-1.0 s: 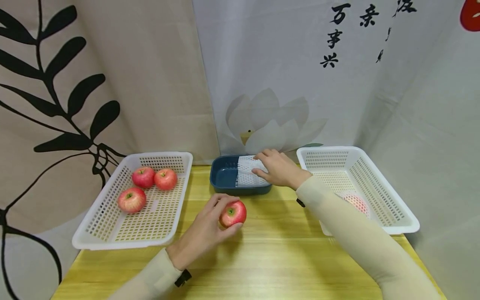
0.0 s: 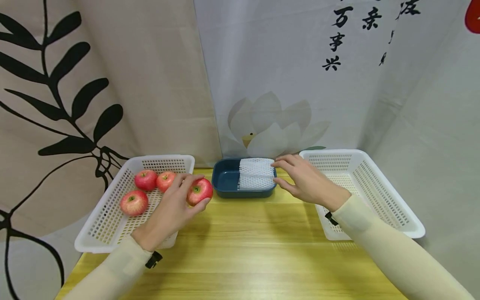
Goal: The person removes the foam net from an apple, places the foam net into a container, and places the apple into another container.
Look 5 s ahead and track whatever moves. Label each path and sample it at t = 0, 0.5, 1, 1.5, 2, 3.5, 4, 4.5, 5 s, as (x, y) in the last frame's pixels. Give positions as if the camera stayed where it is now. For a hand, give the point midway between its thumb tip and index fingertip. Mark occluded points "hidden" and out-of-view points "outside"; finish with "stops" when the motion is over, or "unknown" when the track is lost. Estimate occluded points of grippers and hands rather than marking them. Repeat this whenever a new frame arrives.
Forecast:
red apple: (199, 192) (183, 184) (174, 180) (168, 188) (165, 198) hidden (159, 199) stops
left hand: (201, 189) (184, 179) (175, 176) (169, 185) (165, 192) (187, 185) (220, 194) (258, 204) (286, 210)
right hand: (268, 173) (282, 174) (296, 175) (309, 175) (315, 176) (328, 180) (337, 190) (335, 203) (334, 205)

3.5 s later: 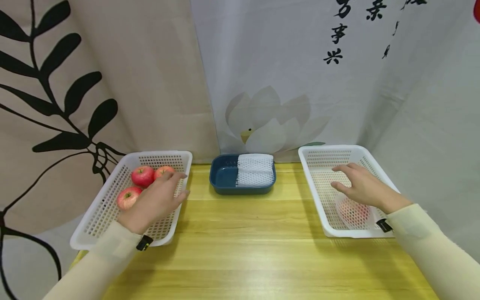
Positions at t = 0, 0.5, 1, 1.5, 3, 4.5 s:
red-yellow apple: (353, 212) (353, 212) (353, 212) (352, 214) (346, 206) (339, 196)
white foam net: (353, 212) (353, 212) (353, 212) (352, 215) (346, 208) (338, 196)
left hand: (184, 183) (217, 192) (256, 202) (284, 208) (326, 211) (327, 211)
right hand: (328, 177) (336, 187) (334, 200) (332, 202) (332, 203) (332, 193)

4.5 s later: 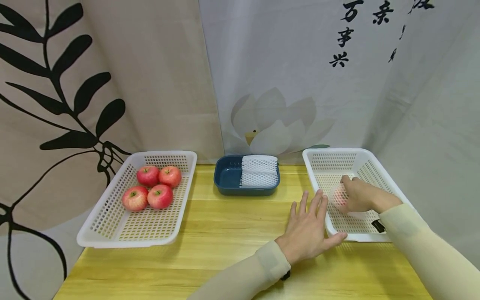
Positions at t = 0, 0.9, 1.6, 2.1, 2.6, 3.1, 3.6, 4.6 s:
red-yellow apple: (345, 197) (340, 183) (321, 189) (299, 203) (281, 211) (269, 215) (261, 217) (256, 221)
white foam net: (344, 197) (338, 183) (318, 189) (297, 203) (278, 211) (268, 215) (267, 217) (262, 220)
left hand: (331, 213) (317, 208) (288, 203) (266, 199) (254, 206) (252, 213) (254, 216) (252, 221)
right hand: (336, 196) (331, 183) (313, 188) (291, 202) (274, 212) (261, 212) (257, 213) (256, 215)

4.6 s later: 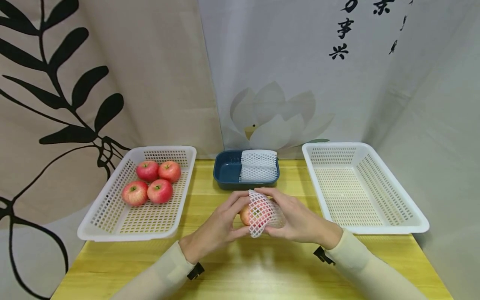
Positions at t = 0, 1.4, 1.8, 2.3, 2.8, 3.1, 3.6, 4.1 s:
red-yellow apple: (256, 214) (249, 213) (245, 212) (244, 207) (240, 205) (239, 206) stops
white foam net: (262, 213) (258, 211) (262, 209) (266, 204) (267, 187) (264, 168) (255, 151) (253, 161)
left hand: (252, 215) (247, 212) (247, 211) (246, 205) (241, 203) stops
right hand: (256, 209) (260, 209) (261, 206) (266, 200) (271, 180) (267, 160) (257, 143) (252, 159)

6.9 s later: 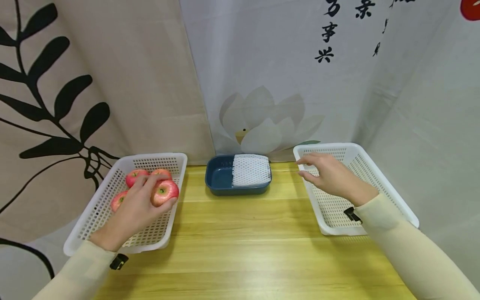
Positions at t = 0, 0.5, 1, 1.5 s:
red-yellow apple: (165, 193) (153, 204) (144, 219) (139, 224)
left hand: (168, 190) (156, 201) (149, 208) (141, 215)
right hand: (294, 169) (306, 170) (311, 171) (312, 174)

